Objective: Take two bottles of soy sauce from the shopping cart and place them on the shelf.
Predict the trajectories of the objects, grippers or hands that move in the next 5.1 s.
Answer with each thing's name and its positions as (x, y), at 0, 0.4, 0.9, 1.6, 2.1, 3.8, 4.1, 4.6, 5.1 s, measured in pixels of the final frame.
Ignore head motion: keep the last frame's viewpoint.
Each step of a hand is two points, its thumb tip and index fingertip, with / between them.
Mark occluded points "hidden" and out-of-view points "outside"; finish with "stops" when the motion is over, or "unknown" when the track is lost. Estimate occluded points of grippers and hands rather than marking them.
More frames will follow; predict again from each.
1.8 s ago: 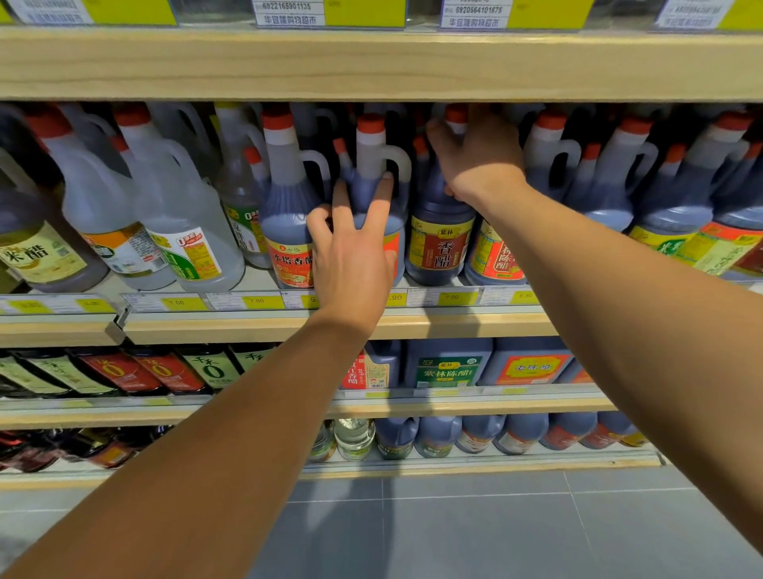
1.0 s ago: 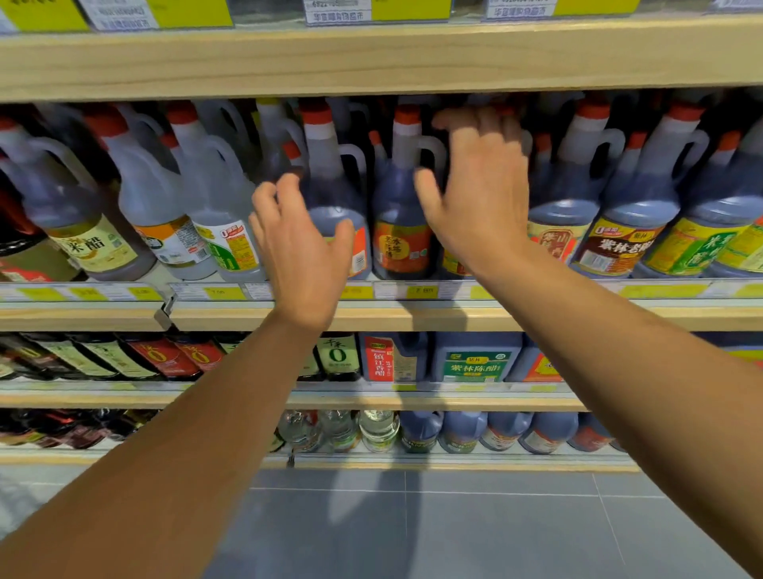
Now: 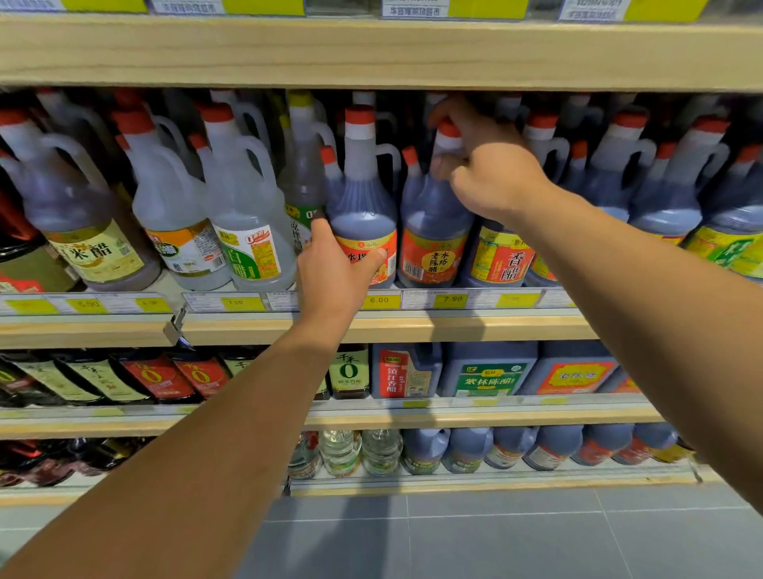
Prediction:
dark vinegar jug with red label and yellow circle: (435, 221) (441, 222) (447, 223) (429, 232) (434, 223) (258, 219) stops
yellow-capped vinegar jug: (306, 179) (306, 179) (306, 179) (306, 179) (306, 179) (301, 202) (301, 206) (297, 215) (300, 217)
clear vinegar jug with green label: (248, 212) (248, 212) (248, 212) (248, 212) (248, 212) (233, 193) stops
left hand: (381, 250)/(339, 234) (386, 249)/(344, 233) (393, 249)/(348, 228) (383, 252)/(347, 239) (401, 253)/(346, 229) (257, 229)/(189, 181) (253, 231)/(186, 177) (251, 230)/(186, 176) (247, 237)/(188, 179)
right hand: (439, 155)/(437, 120) (442, 150)/(433, 119) (445, 154)/(451, 109) (406, 158)/(409, 114) (451, 155)/(445, 110) (283, 112)/(286, 91) (270, 129)/(279, 109) (273, 125)/(286, 113) (278, 121)/(286, 103)

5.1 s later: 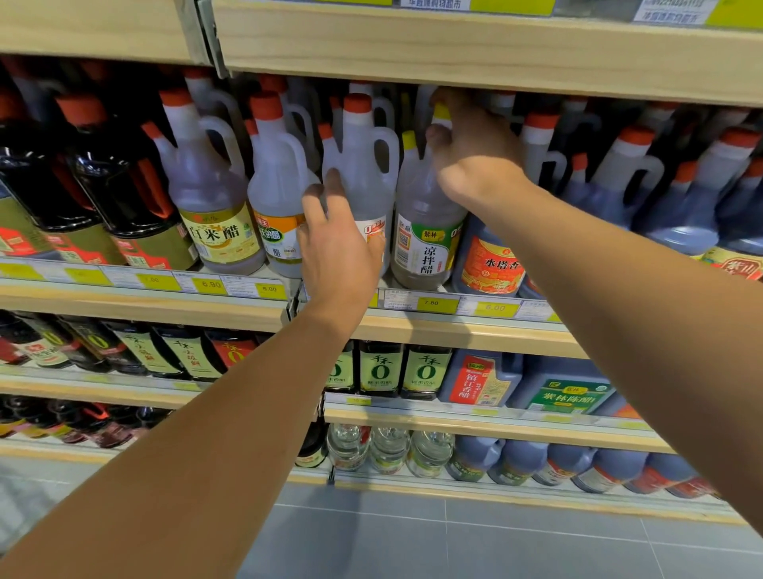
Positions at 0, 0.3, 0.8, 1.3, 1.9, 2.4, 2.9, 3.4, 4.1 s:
yellow-capped vinegar jug: (427, 217) (428, 217) (427, 215) (427, 215) (429, 202) stops
clear vinegar jug with green label: (361, 193) (360, 197) (362, 205) (360, 208) stops
clear vinegar jug with orange and white label: (281, 197) (281, 197) (281, 197) (281, 197) (281, 197) (294, 205) (275, 208) (266, 204) (219, 206)
rice vinegar jug with pale yellow label: (211, 197) (211, 197) (211, 197) (211, 197) (211, 197) (215, 200) (222, 202) (213, 201) (192, 198)
left hand: (373, 233)/(330, 171) (369, 226)/(329, 171) (366, 137)/(339, 92) (365, 129)/(340, 95) (194, 189)/(162, 153) (197, 152)/(166, 74) (196, 150)/(185, 88) (177, 125)/(177, 106) (178, 187)/(157, 161)
right hand: (436, 120)/(438, 101) (435, 119)/(437, 103) (440, 124)/(448, 115) (435, 130)/(444, 112) (263, 167)/(268, 113) (277, 168)/(306, 163) (264, 142)/(277, 116) (271, 150)/(285, 152) (235, 189)/(260, 142)

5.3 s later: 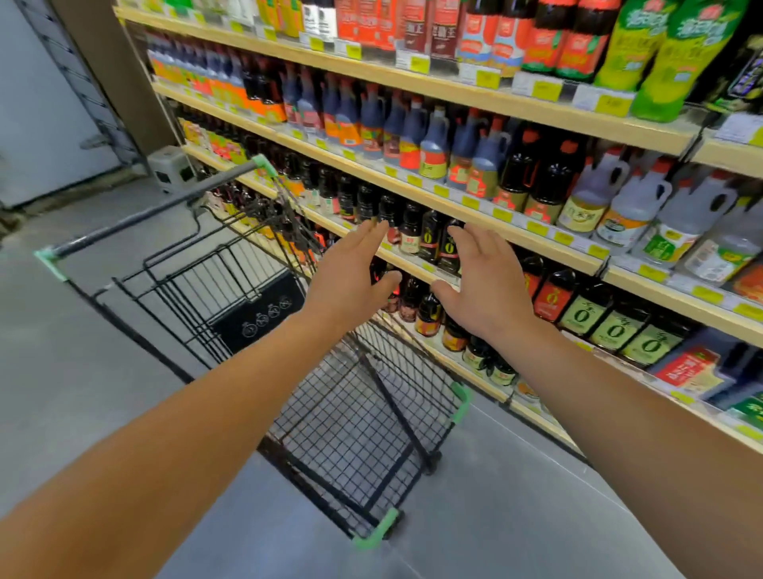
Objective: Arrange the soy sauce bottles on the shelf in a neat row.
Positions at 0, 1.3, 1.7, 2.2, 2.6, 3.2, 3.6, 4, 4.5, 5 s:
soy sauce jug with olive and red label: (463, 155) (463, 155) (463, 155) (463, 155) (463, 155) (463, 155) (463, 155) (460, 156) (458, 157) (444, 147)
left hand: (400, 269)/(383, 215) (107, 145)/(110, 114) (133, 120)/(143, 95) (235, 99)/(248, 76) (312, 115)/(331, 96) (392, 131)/(409, 109) (427, 127)/(434, 126) unknown
right hand: (431, 278)/(456, 223) (129, 151)/(153, 126) (148, 127)/(171, 107) (247, 111)/(269, 98) (319, 122)/(342, 113) (406, 141)/(430, 133) (448, 141)/(464, 138) unknown

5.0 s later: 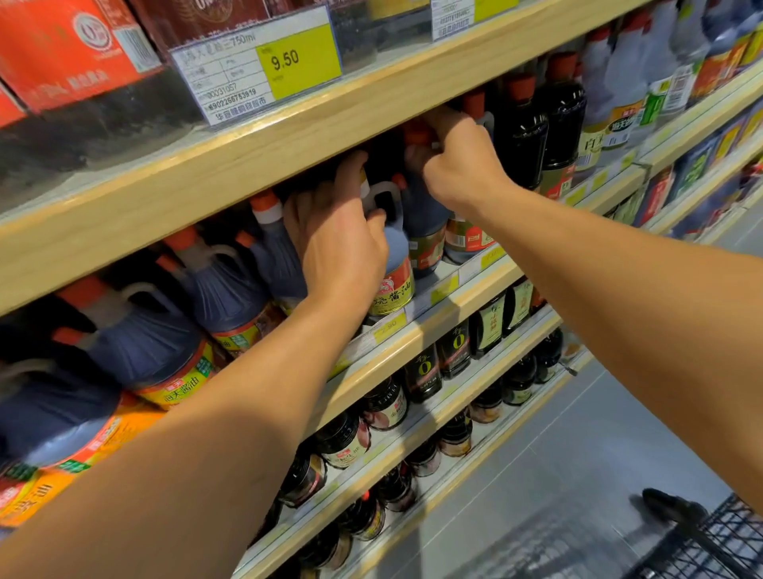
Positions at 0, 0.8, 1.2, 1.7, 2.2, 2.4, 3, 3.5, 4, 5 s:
gold-capped soy sauce jug with red and yellow label: (384, 260) (378, 260) (380, 260) (376, 261) (368, 258) (368, 259) (370, 254) (374, 256) (386, 249) (386, 249)
soy sauce jug with bright red, yellow-topped label: (286, 265) (286, 265) (286, 265) (286, 265) (307, 284) (305, 284) (310, 291) (310, 294) (324, 275) (324, 275)
soy sauce jug with brown and yellow label: (227, 304) (227, 304) (227, 304) (227, 304) (227, 304) (227, 304) (227, 304) (227, 304) (229, 320) (253, 320)
soy sauce jug with brown and yellow label: (149, 352) (149, 352) (149, 352) (149, 352) (149, 352) (149, 352) (149, 352) (149, 352) (162, 371) (171, 356)
left hand: (376, 208)/(356, 152) (358, 191)/(327, 150) (352, 189)/(326, 150) (365, 223)/(326, 150) (285, 237)/(249, 197) (279, 213)/(251, 203) (273, 210)/(260, 204) (284, 238)/(248, 198) (121, 339)/(72, 279) (105, 298)/(85, 267)
right hand: (409, 150)/(406, 124) (408, 159)/(417, 146) (416, 156)/(410, 139) (422, 189)/(426, 161) (343, 221)/(367, 196) (341, 195)/(357, 164) (348, 186)/(337, 168) (338, 181)/(347, 165) (183, 307)/(180, 263) (179, 259)/(202, 250)

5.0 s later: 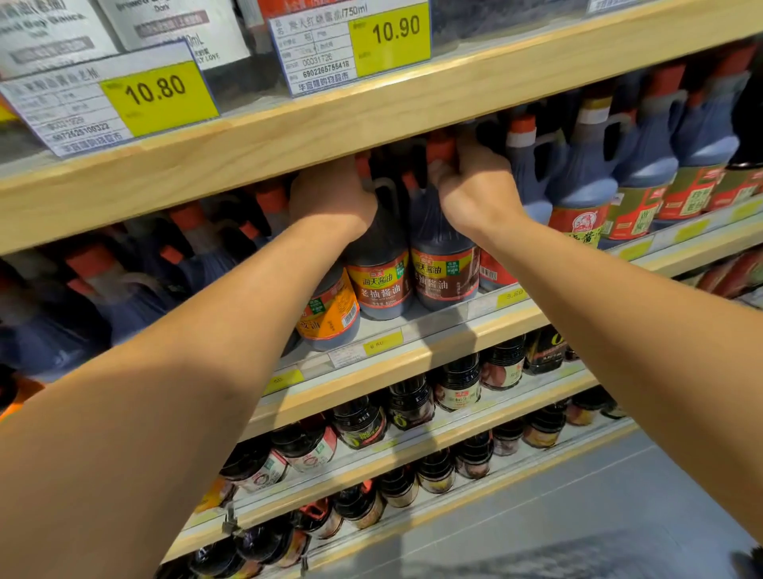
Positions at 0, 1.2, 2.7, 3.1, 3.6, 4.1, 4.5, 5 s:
soy sauce jug with orange label: (316, 281) (316, 281) (312, 281) (288, 284) stops
soy sauce jug with orange label: (227, 281) (227, 281) (238, 304) (219, 304) stops
soy sauce jug with maroon label: (137, 310) (137, 310) (137, 310) (137, 310) (137, 310) (153, 333) (160, 328) (162, 328)
soy sauce jug with maroon label: (48, 340) (48, 340) (48, 340) (48, 340) (48, 340) (65, 360) (47, 369) (65, 360)
left hand: (368, 180)/(354, 153) (252, 306)/(234, 260) (191, 227)/(190, 219) (138, 299)/(115, 265) (6, 334)/outside (16, 308)/(13, 295) (4, 322)/(16, 297) (20, 306)/(14, 293)
right hand: (438, 156)/(447, 156) (335, 253)/(343, 228) (278, 224)/(294, 193) (261, 276)/(268, 240) (87, 310)/(125, 266) (98, 288)/(130, 244) (105, 282)/(132, 234) (104, 283)/(132, 231)

